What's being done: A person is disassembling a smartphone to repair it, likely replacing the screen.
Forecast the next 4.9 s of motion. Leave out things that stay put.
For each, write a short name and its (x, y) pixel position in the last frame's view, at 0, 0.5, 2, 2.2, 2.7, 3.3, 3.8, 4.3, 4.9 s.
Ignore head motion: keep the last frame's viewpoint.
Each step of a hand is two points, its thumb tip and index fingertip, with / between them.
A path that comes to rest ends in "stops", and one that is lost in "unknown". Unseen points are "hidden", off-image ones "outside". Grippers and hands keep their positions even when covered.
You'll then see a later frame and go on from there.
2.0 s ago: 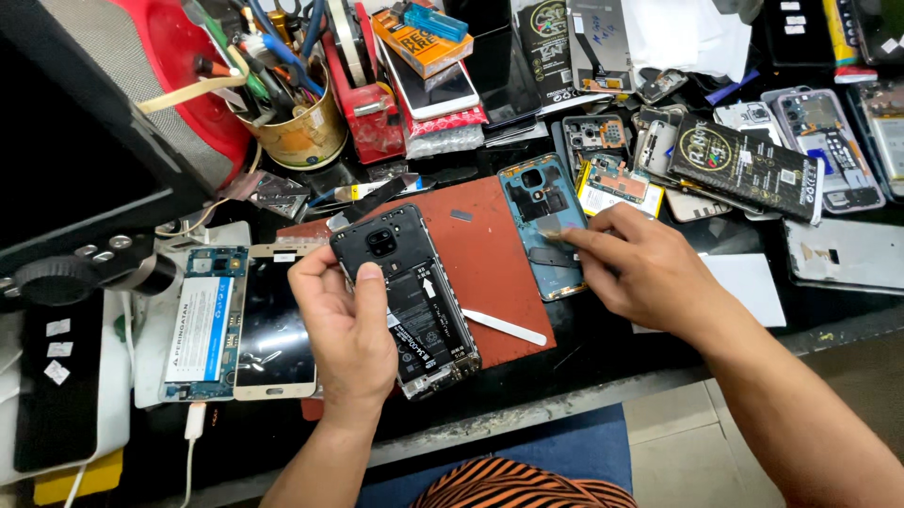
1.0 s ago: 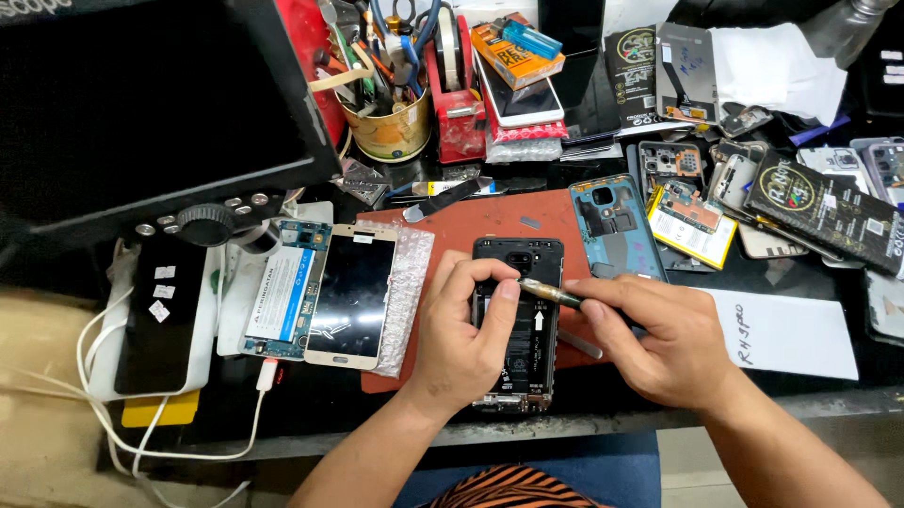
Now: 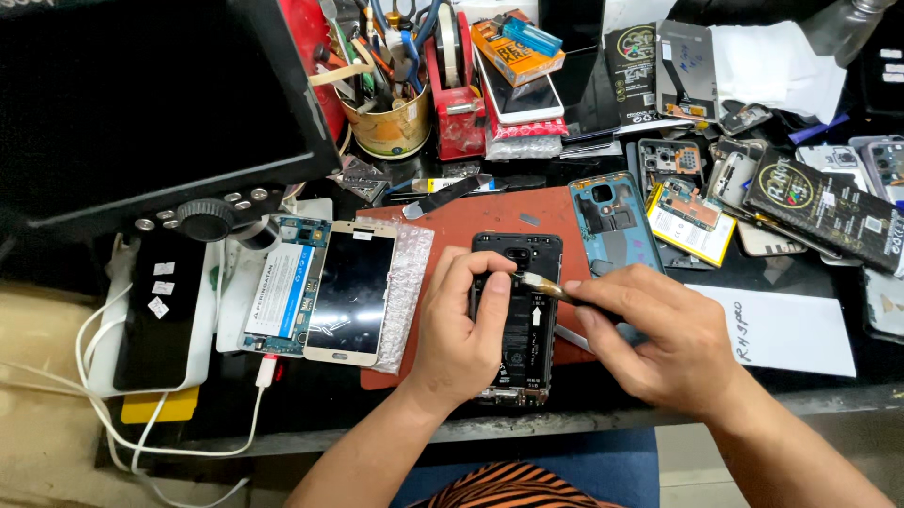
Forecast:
opened black smartphone with exposed battery: (513, 319) (500, 302) (494, 307) (493, 308) (487, 300) (477, 255) (476, 266) stops
slim precision screwdriver: (572, 299) (538, 314) (507, 303) (500, 297) (495, 290) (542, 228) (532, 249) (524, 261) (528, 256)
left hand: (497, 274)/(509, 268) (497, 283)/(456, 243) (486, 286)/(451, 243) (486, 289)/(451, 244) (482, 275)/(446, 237) (470, 220)/(478, 205) (473, 231)/(474, 226) (457, 232)/(468, 237) (457, 228)/(469, 237)
right hand: (581, 305)/(569, 299) (558, 334)/(533, 319) (516, 334)/(480, 265) (545, 331)/(489, 267) (514, 325)/(486, 283) (531, 234)/(520, 212) (524, 252)/(516, 238) (518, 265)/(511, 253) (526, 264)/(519, 251)

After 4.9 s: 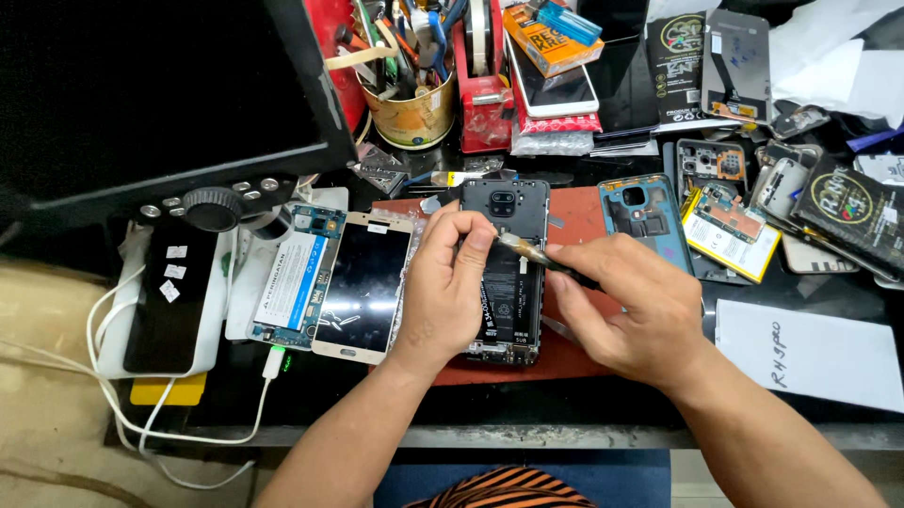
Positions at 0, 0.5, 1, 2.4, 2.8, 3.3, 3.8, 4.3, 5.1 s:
opened black smartphone with exposed battery: (503, 271) (498, 271) (497, 273) (497, 254) (504, 257) (496, 257) stops
slim precision screwdriver: (554, 262) (553, 262) (553, 266) (589, 232) (595, 234) (595, 243) (572, 264) stops
left hand: (478, 227)/(490, 237) (478, 230)/(491, 237) (479, 233)/(492, 235) (490, 250)/(509, 240) (499, 257)/(516, 242) (503, 253)/(505, 233) (489, 242)/(496, 231) stops
right hand: (551, 271)/(544, 256) (554, 268)/(548, 254) (551, 273)/(542, 255) (594, 241)/(585, 227) (601, 236)/(594, 226) (602, 249)/(597, 241) (575, 275)/(569, 261) stops

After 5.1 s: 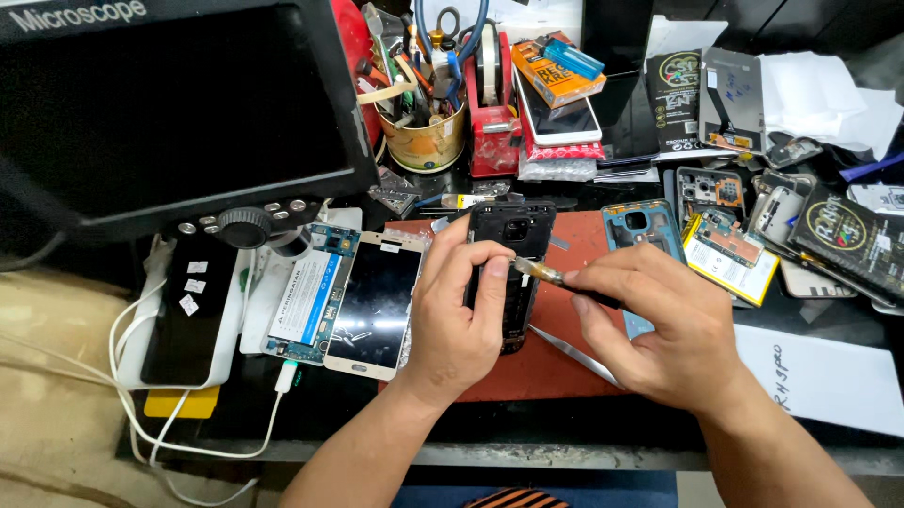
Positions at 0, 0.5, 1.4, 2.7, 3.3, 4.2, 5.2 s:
opened black smartphone with exposed battery: (504, 278) (505, 274) (516, 272) (485, 269) (484, 267) (480, 244) (513, 257)
slim precision screwdriver: (573, 285) (597, 260) (597, 254) (589, 275) (637, 241) (649, 257) (620, 320)
left hand: (496, 262)/(509, 253) (496, 272)/(513, 247) (512, 274)/(513, 237) (475, 252)/(425, 193) (465, 247)/(418, 194) (429, 242)/(456, 194) (482, 272)/(499, 218)
right hand: (580, 291)/(571, 279) (605, 266)/(593, 251) (624, 255)/(610, 202) (584, 278)/(575, 259) (644, 256)/(636, 215) (622, 270)/(620, 243) (583, 333)/(568, 308)

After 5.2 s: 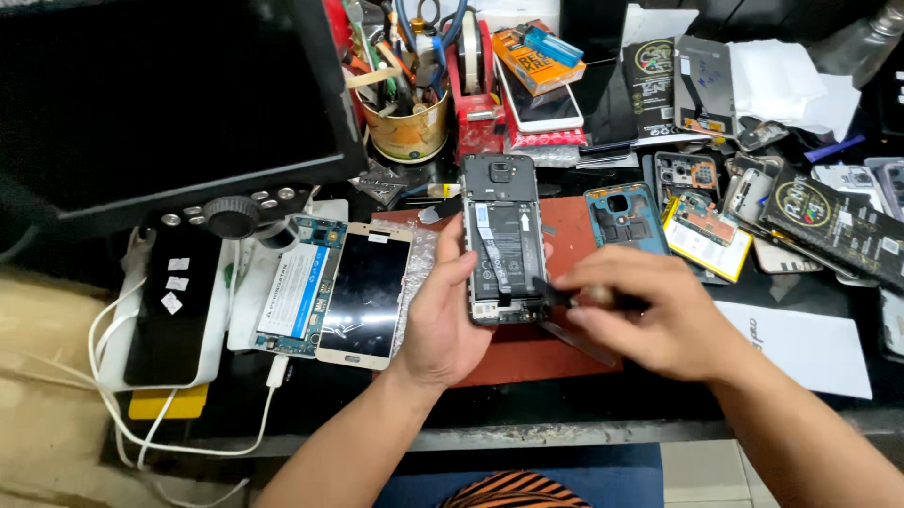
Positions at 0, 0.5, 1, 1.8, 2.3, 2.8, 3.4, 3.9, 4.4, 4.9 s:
opened black smartphone with exposed battery: (503, 240) (507, 242) (502, 241) (486, 225) (482, 222) (487, 226) (487, 233) (491, 239) (511, 254) (509, 249)
slim precision screwdriver: (607, 298) (557, 323) (547, 320) (580, 292) (708, 244) (665, 267) (654, 266) (646, 260) (578, 278) (583, 282)
small black speaker cover piece: (554, 292) (502, 317) (501, 316) (508, 304) (502, 297) (502, 303) (496, 312) (503, 315) (518, 331) (519, 326)
left hand: (474, 255)/(488, 202) (478, 266)/(492, 206) (477, 272)/(486, 204) (496, 303)/(472, 197) (474, 295)/(455, 190) (476, 294)/(462, 194) (480, 291)/(468, 199) (482, 268)/(440, 196) (519, 272)/(527, 264) (516, 268)/(524, 260)
right hand: (573, 312)/(557, 288) (539, 336)/(507, 319) (550, 332)/(500, 314) (541, 293)/(542, 319) (697, 255)/(693, 216) (659, 274)/(645, 252) (651, 266)/(639, 254) (665, 255)/(638, 250) (594, 278)/(573, 267) (586, 289)/(571, 269)

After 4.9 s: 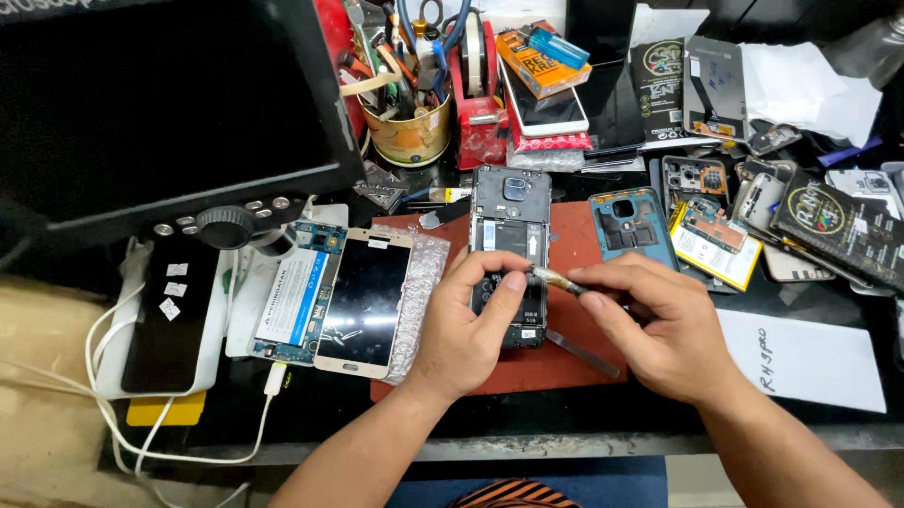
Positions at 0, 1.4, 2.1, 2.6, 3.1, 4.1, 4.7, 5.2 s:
opened black smartphone with exposed battery: (508, 257) (503, 255) (501, 252) (469, 225) stops
slim precision screwdriver: (585, 291) (585, 299) (582, 300) (564, 312) (556, 315) (556, 312) (548, 309) (593, 299)
small black speaker cover piece: (518, 336) (517, 332) (515, 329) (492, 299) (493, 297) (502, 295) (497, 292) (502, 299)
left hand: (516, 277)/(525, 268) (507, 269)/(515, 271) (511, 269)/(522, 267) (461, 263)/(458, 199) (464, 265)/(458, 200) (488, 305)/(470, 201) (484, 302)/(472, 200) (477, 298)/(413, 181)
right hand: (588, 299)/(572, 277) (583, 298)/(567, 282) (580, 298)/(564, 286) (568, 321)/(561, 315) (562, 324)/(551, 313) (560, 333)/(548, 275) (556, 324)/(540, 268) (600, 305)/(587, 282)

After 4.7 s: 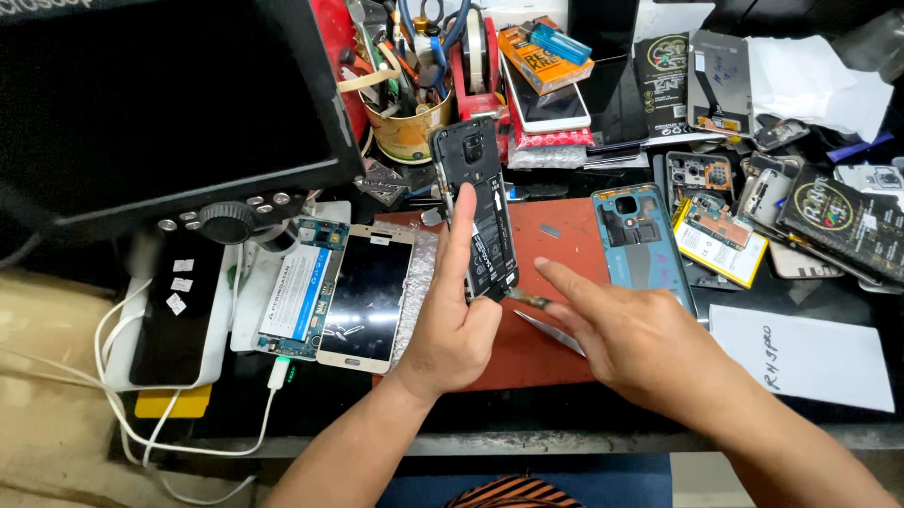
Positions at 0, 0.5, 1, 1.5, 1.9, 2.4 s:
opened black smartphone with exposed battery: (476, 212) (473, 215) (504, 240) (506, 243) (501, 239) (499, 238)
slim precision screwdriver: (548, 305) (594, 295) (600, 295) (580, 298) stops
small black speaker cover piece: (497, 288) (502, 295) (518, 318) stops
left hand: (484, 298)/(472, 197) (476, 293)/(414, 178) (508, 280)/(525, 261) (514, 278)/(520, 276) (507, 269)/(517, 265) (505, 268)/(517, 264)
right hand: (556, 320)/(541, 264) (601, 301)/(588, 278) (596, 303)/(587, 279) (583, 307)/(572, 283) (585, 305)/(574, 283) (576, 306)/(570, 280)

